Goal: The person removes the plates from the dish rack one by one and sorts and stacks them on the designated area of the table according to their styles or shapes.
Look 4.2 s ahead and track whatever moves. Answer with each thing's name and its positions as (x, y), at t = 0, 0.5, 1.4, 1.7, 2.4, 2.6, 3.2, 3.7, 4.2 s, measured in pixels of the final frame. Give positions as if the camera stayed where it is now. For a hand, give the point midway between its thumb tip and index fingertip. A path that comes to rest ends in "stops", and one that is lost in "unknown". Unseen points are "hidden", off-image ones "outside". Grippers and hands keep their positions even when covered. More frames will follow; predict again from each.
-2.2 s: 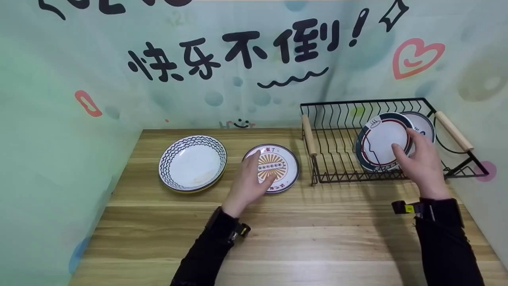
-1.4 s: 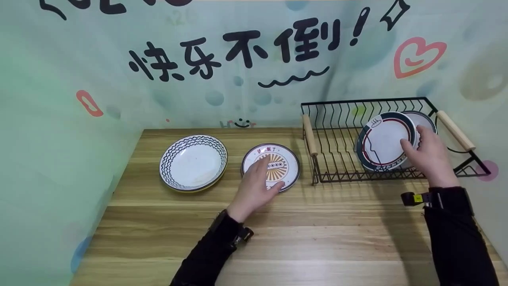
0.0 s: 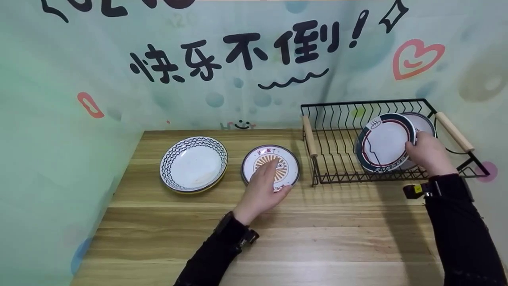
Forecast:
white plate with dark teal rim and red ring: (386, 143) (386, 143) (390, 142) (396, 141) (403, 130) (401, 128) (384, 126) (374, 127) (360, 127)
left hand: (284, 166) (284, 167) (288, 162) (290, 161) (293, 156) (294, 154) (292, 150) (290, 150) (287, 149)
right hand: (409, 137) (411, 139) (415, 136) (422, 134) (434, 123) (434, 123) (416, 122) (408, 119) (392, 120)

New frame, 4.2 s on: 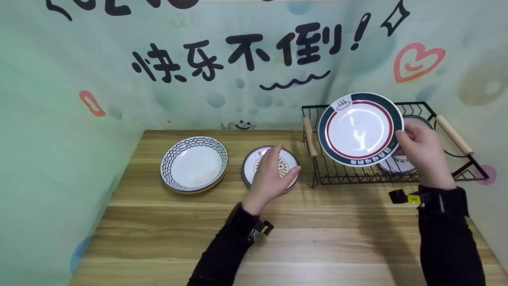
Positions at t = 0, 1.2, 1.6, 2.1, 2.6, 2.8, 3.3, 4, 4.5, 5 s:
white plate with dark teal rim and red ring: (360, 130) (329, 142) (321, 145) (316, 149) (313, 152) (312, 153) (310, 154) (308, 156) (305, 157) (301, 157)
left hand: (288, 150) (282, 146) (281, 145) (281, 146) (277, 148) (277, 149) (275, 153) (273, 155) (270, 154) (267, 153)
right hand: (393, 122) (359, 134) (352, 138) (347, 142) (345, 145) (343, 146) (342, 147) (340, 146) (336, 146) (332, 146)

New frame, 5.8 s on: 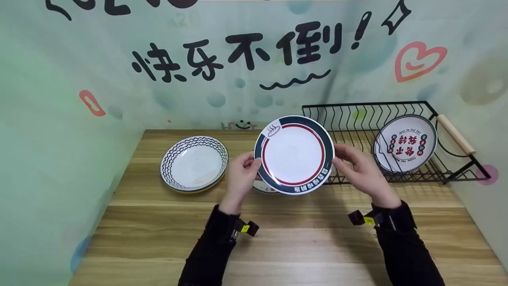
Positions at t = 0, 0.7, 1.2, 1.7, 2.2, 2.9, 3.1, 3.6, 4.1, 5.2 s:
white plate with dark teal rim and red ring: (294, 155) (282, 152) (275, 153) (272, 156) (270, 159) (270, 162) (270, 163) (269, 164) (269, 165) (268, 168)
left hand: (259, 152) (249, 151) (244, 152) (242, 154) (241, 156) (243, 159) (243, 161) (244, 161) (244, 163) (245, 166)
right hand: (329, 148) (335, 148) (342, 148) (347, 150) (350, 151) (353, 153) stops

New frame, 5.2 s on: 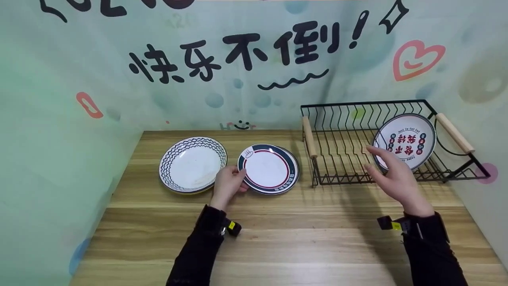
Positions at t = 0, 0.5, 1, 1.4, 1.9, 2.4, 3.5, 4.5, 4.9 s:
right hand: (366, 151) (375, 149) (380, 147) (386, 144) (395, 140) (405, 137) (421, 133) (434, 132) (434, 132)

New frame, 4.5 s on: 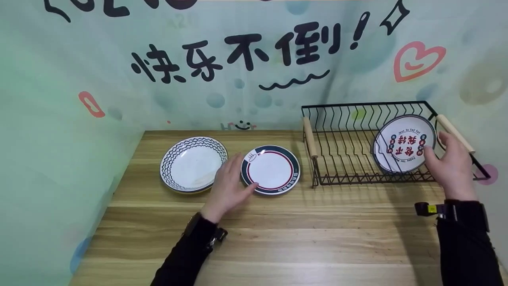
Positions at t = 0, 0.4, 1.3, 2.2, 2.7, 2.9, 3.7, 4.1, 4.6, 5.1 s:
white plate with red Chinese characters: (405, 144) (405, 144) (405, 144) (405, 144) (405, 144) (405, 144) (408, 142) (414, 140) (419, 138) (420, 131)
left hand: (249, 163) (248, 162) (252, 164) (256, 165) (257, 167) (258, 167) (262, 167) (264, 167) (268, 164) (271, 162)
right hand: (434, 133) (434, 133) (427, 140) (427, 143) (430, 144) (431, 145) (434, 140) (438, 129) (447, 133) (453, 129)

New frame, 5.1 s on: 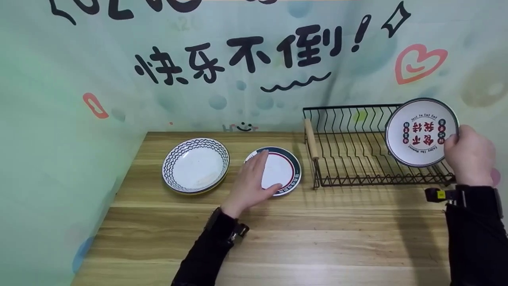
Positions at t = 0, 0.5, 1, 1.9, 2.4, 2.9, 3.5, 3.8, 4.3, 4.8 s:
white plate with red Chinese characters: (421, 133) (400, 131) (381, 130) (359, 131) (344, 133) (330, 139) (319, 145) (313, 149) (307, 153) (303, 154)
left hand: (273, 163) (277, 163) (279, 160) (281, 155) (278, 152) (277, 149) (277, 150) (276, 150) (273, 155) (269, 155)
right hand: (454, 132) (431, 130) (412, 129) (390, 129) (374, 130) (361, 134) (349, 139) (343, 142) (338, 146) (333, 147)

